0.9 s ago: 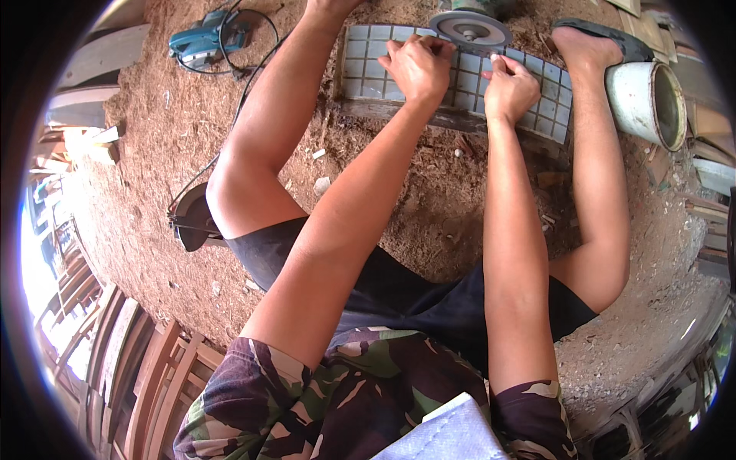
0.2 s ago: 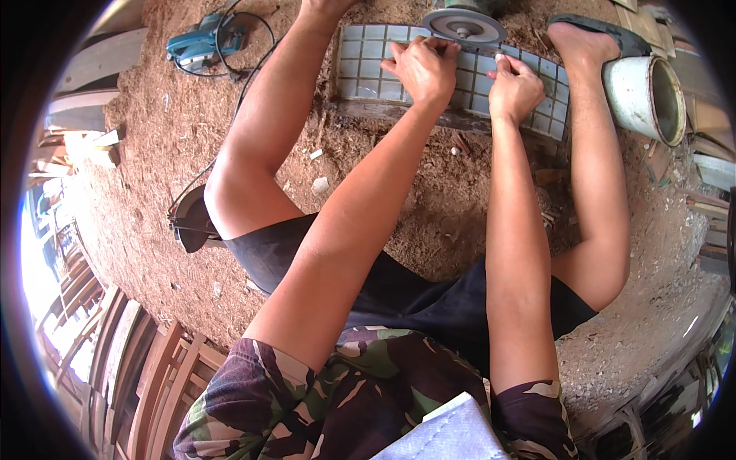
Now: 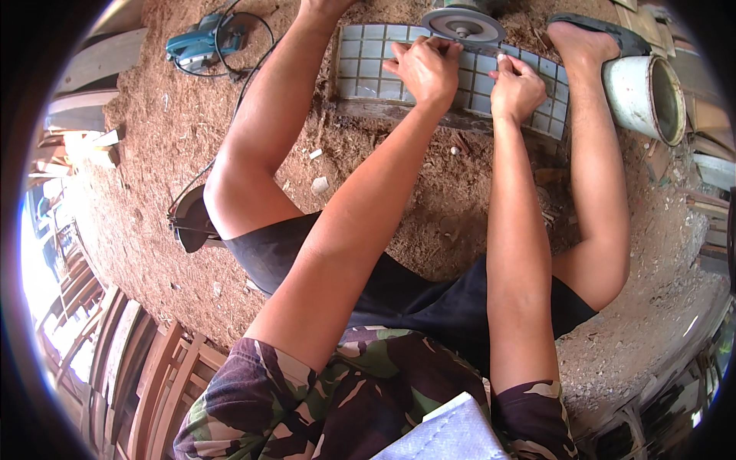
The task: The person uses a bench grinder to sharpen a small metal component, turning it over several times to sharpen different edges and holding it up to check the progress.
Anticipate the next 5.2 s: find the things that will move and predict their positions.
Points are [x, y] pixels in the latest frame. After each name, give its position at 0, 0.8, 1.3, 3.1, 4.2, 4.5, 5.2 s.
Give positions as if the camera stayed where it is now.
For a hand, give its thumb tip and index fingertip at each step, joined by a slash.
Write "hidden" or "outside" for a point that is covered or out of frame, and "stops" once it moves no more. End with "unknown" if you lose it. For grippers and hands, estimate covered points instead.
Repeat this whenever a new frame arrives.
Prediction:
small flat metal planer blade: [481, 49] [444, 48] [434, 45] [456, 46] [486, 52] [517, 73] [518, 160]
left hand: [461, 47]/[448, 47] [425, 50]/[414, 52] [413, 50]/[405, 52] [436, 41]/[426, 42] [464, 48]/[453, 49] [494, 68]/[488, 69] [509, 93]/[552, 60]
right hand: [503, 57]/[505, 57] [468, 53]/[471, 53] [460, 46]/[462, 46] [480, 50]/[482, 51] [507, 58]/[509, 60] [536, 83]/[537, 84] [490, 232]/[516, 244]

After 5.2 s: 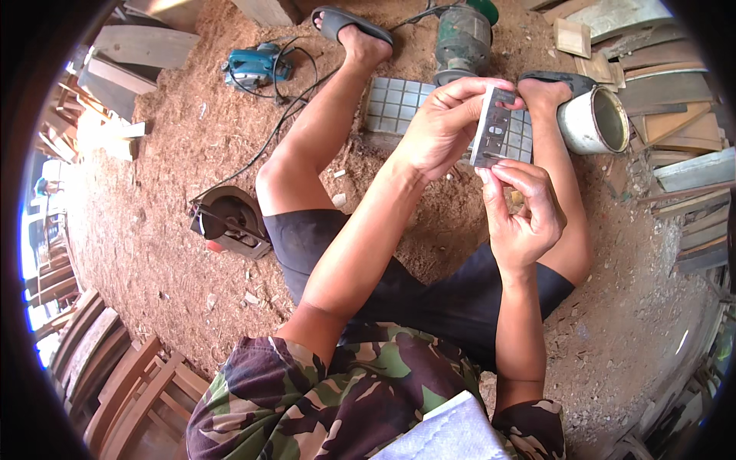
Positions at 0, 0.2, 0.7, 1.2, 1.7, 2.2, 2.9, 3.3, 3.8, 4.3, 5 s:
small flat metal planer blade: [493, 127] [495, 128] [490, 126] [507, 115] [501, 127] [497, 119] [557, 105] [575, 102] [443, 111] [438, 104] [434, 99]
left hand: [486, 96]/[504, 83] [484, 97]/[504, 82] [477, 98]/[495, 78] [479, 113]/[467, 104] [492, 129]/[475, 119] [488, 125]/[476, 118] [475, 136]/[471, 139] [487, 129]/[481, 120] [434, 105]/[431, 107] [426, 103]/[418, 99] [415, 100]/[410, 98]
right hand: [484, 173]/[500, 169] [484, 175]/[500, 171] [484, 176]/[500, 170] [547, 131]/[546, 129] [529, 114]/[534, 137] [522, 118]/[531, 132] [607, 131]/[608, 132] [587, 111]/[587, 109] [453, 109]/[454, 108] [453, 104]/[454, 104] [450, 102]/[451, 103]

